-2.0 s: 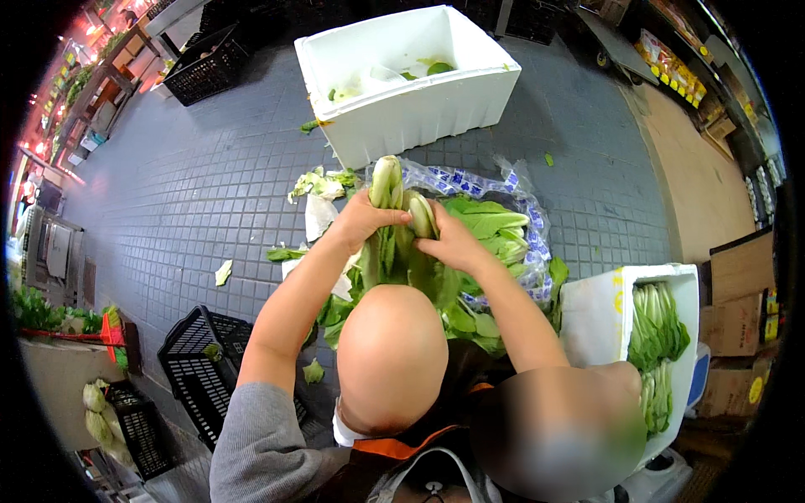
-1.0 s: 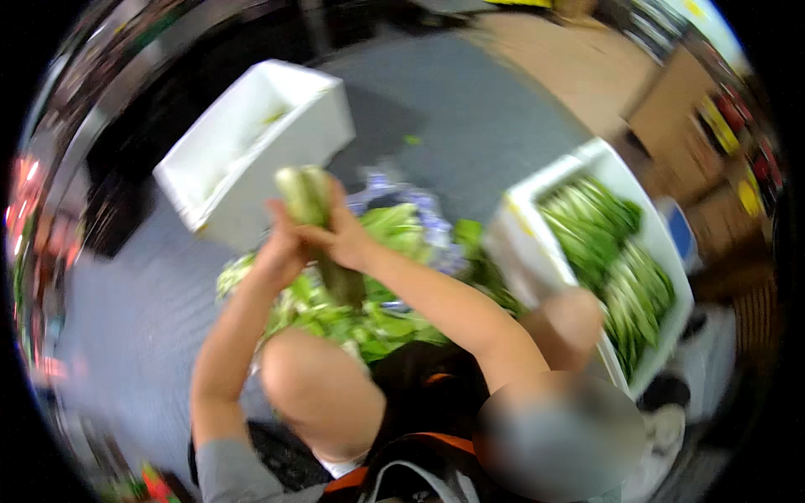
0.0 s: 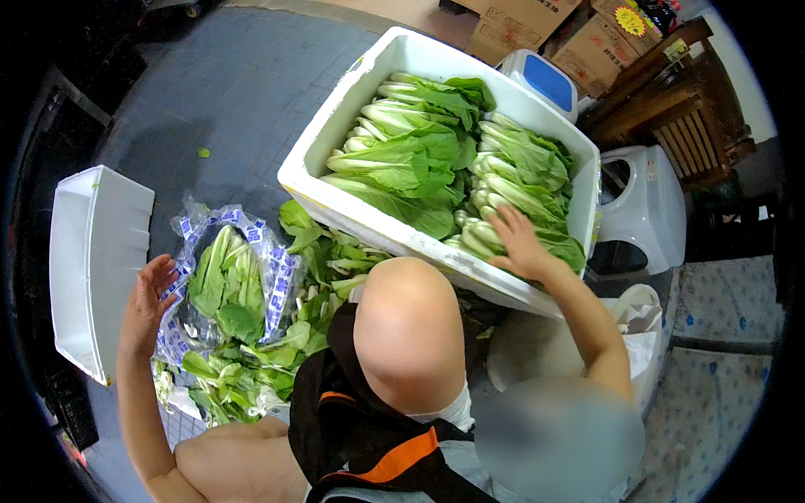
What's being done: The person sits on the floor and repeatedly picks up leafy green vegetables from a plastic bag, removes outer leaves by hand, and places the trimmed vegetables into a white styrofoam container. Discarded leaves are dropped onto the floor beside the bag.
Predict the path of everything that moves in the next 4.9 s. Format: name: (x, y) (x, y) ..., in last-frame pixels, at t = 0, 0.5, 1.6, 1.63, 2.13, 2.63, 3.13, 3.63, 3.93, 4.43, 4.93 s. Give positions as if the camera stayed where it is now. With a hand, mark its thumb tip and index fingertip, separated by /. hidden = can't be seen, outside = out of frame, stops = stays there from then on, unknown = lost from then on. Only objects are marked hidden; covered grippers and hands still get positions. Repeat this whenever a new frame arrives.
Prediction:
bunch of bok choy: hidden (184, 291) (202, 278) (197, 286) (134, 382) (167, 416) (164, 373) (154, 395) (149, 415) (168, 454) (174, 418)
left hand: (137, 271)/(163, 258) (185, 334)/(189, 325) (205, 318)/(201, 313) (204, 321)/(200, 316) (173, 349)/(161, 335) (176, 404)/(160, 394) (196, 365)/(203, 358) (167, 380)/(163, 377) (172, 377)/(159, 369) (186, 433)/(179, 420) (177, 396)/(180, 391)
right hand: (493, 260)/(492, 216) (404, 207)/(387, 180) (224, 232)/(230, 223) (221, 238)/(226, 228) (172, 339)/(160, 323) (189, 377)/(187, 365) (246, 224)/(261, 216) (171, 266)/(166, 250) (166, 373)/(154, 360) (166, 374)/(159, 375) (185, 389)/(186, 381)

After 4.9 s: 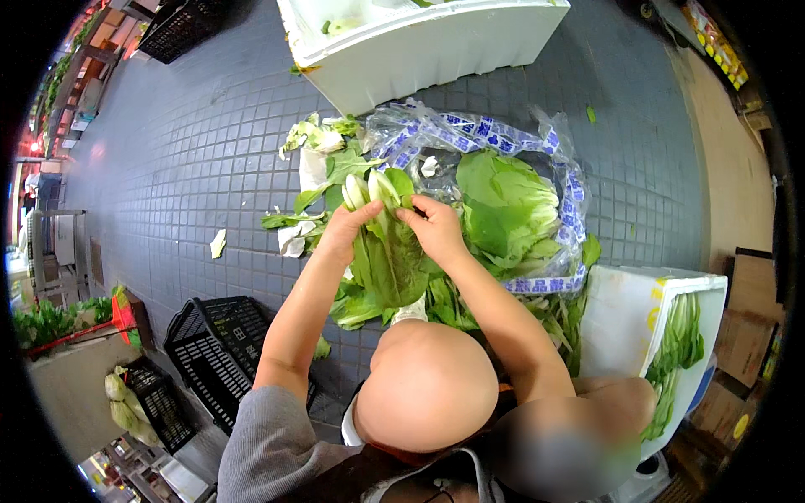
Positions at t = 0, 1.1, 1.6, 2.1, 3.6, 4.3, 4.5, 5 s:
bunch of bok choy: (384, 239) (386, 249) (347, 211) (362, 233) (362, 207) (725, 370) (726, 395) (687, 338)
left hand: (375, 201)/(373, 195) (388, 217)/(384, 202) (363, 194)/(354, 183) (373, 218)/(352, 193) (329, 170)/(334, 132) (723, 279)/(699, 222) (631, 143)/(618, 149) (466, 127)/(466, 148)
right hand: (398, 215)/(403, 207) (415, 221)/(414, 208) (543, 198)/(557, 196) (518, 198)/(526, 180) (349, 200)/(381, 123) (728, 346)/(740, 301) (726, 372)/(745, 353) (666, 310)/(689, 309)

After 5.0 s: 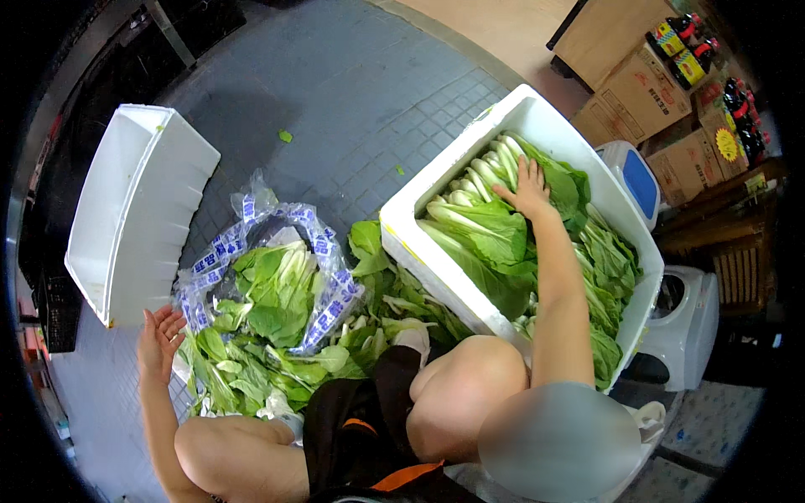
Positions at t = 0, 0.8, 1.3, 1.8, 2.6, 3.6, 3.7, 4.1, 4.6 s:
bok choy head: hidden hidden hidden (285, 283) (202, 370) (175, 439) (177, 438) (164, 425) (141, 417)
left hand: (146, 309)/(170, 308) (278, 318)/(273, 306) (255, 314)/(244, 293) (189, 358)/(201, 356) (163, 386)/(157, 379) (167, 423)/(155, 404) (173, 427)/(158, 406) (138, 406)/(137, 392) (119, 398)/(114, 389)
right hand: (493, 189)/(524, 156) (301, 260)/(299, 243) (259, 277)/(260, 273) (309, 272)/(303, 254) (184, 322)/(181, 305) (151, 420)/(148, 410) (156, 416)/(153, 409) (160, 429)/(133, 385) (139, 411)/(123, 386)

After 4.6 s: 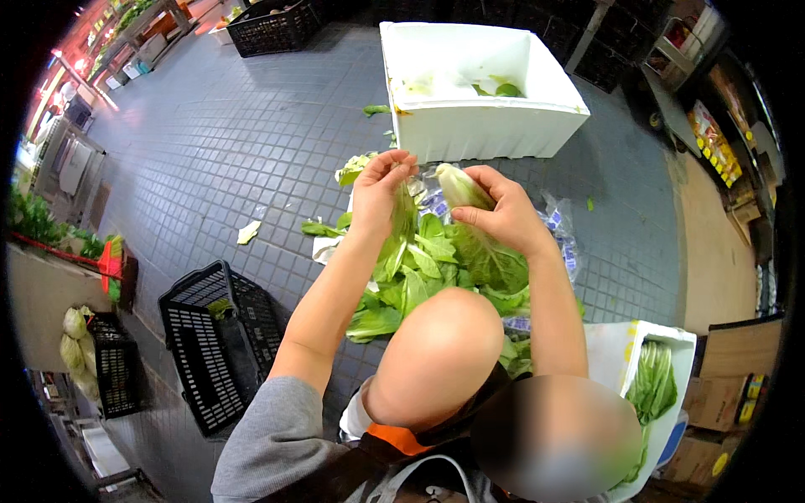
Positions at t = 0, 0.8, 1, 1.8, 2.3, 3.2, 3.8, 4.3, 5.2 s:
bok choy head: (481, 226) (569, 254) (662, 296) (657, 373) (666, 356) hidden hidden hidden hidden
bunch of bok choy: hidden hidden hidden hidden (510, 277) (510, 277) (510, 277) (529, 267) (472, 262)
bok choy head: hidden hidden hidden hidden hidden hidden hidden (534, 226) (521, 259)
left hand: (404, 165)/(404, 153) (410, 167)/(395, 148) (405, 223)/(396, 213) (389, 276)/(387, 266) (468, 283)/(478, 264) (462, 290)/(467, 266) (382, 250)/(379, 236) (511, 268)/(519, 244) (478, 237)/(476, 237)
right hand: (459, 214)/(460, 180) (603, 227)/(584, 200) (694, 274)/(683, 242) (639, 363)/(657, 350) (561, 286)/(562, 277) (471, 277)/(472, 267) (520, 254)/(529, 246) (550, 272)/(557, 264) (549, 274)/(553, 274)

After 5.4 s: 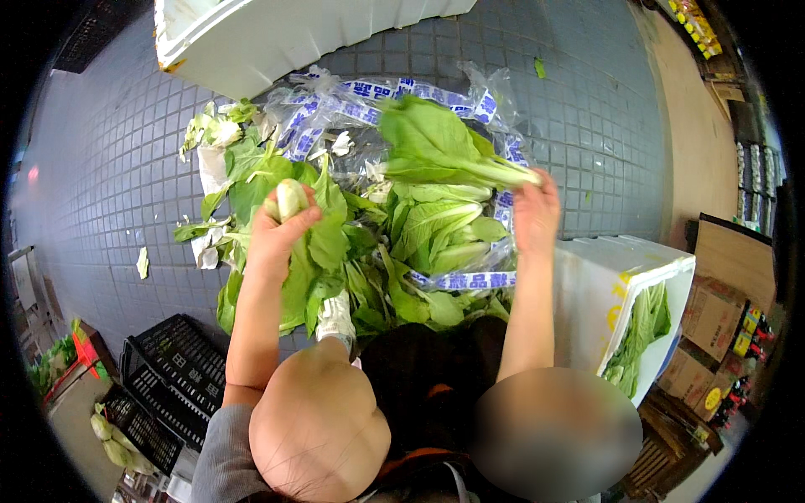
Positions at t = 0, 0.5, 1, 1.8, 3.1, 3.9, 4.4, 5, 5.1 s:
bunch of bok choy: (304, 239) (310, 228) (313, 240) (283, 256) (258, 248) (334, 268) (369, 245) (257, 285) (234, 279)
bok choy head: (450, 151) (393, 196) (339, 260) (348, 267) (310, 252) hidden hidden hidden hidden
left hand: (314, 209)/(307, 192) (338, 225)/(316, 200) (337, 239)/(327, 218) (294, 224)/(290, 208) (257, 217)/(260, 199) (295, 236)/(324, 209) (382, 265)/(367, 217) (257, 294)/(259, 249) (240, 293)/(238, 251)
right hand: (506, 180)/(513, 167) (444, 206)/(454, 181) (342, 252)/(336, 206) (303, 209)/(317, 185) (314, 246)/(312, 212) (466, 209)/(485, 201) (389, 233)/(403, 198) (335, 213)/(334, 202) (397, 144)/(409, 125)

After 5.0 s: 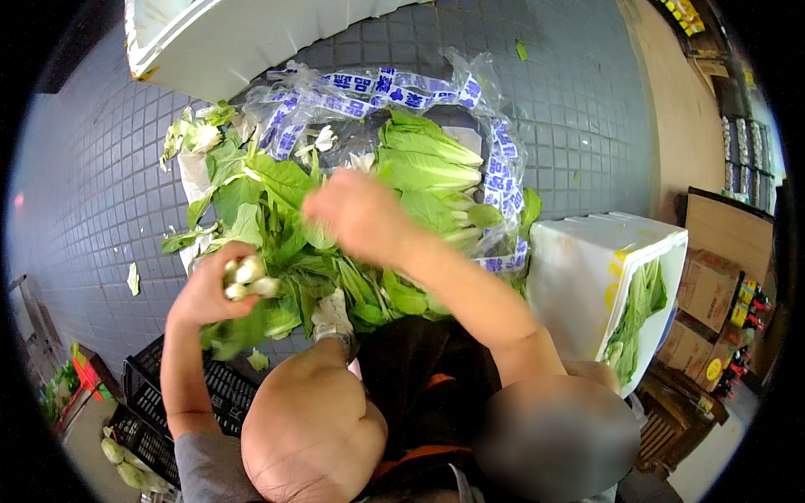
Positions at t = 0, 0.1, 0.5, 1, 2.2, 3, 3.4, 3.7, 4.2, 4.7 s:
bunch of bok choy: (248, 292) (224, 288) (279, 297) (292, 284) (242, 309) (191, 310) (267, 344) (589, 336) (689, 336) (630, 369)
bok choy head: hidden hidden (433, 241) (443, 241) (314, 239) (365, 235) hidden hidden hidden hidden
left hand: (249, 301)/(245, 255) (231, 302)/(225, 259) (290, 310)/(287, 266) (304, 295)/(298, 252) (216, 278)/(194, 236) (156, 279)/(125, 217) (257, 380)/(162, 150) unknown
right hand: (321, 210)/(319, 198) (380, 133)/(391, 113) (473, 239)/(479, 245) (471, 231)/(482, 210) (298, 230)/(293, 180) (408, 156)/(389, 119) (281, 436)/(419, 147) (560, 393)/(679, 211) (680, 346)/(721, 310) (619, 363)/(645, 358)

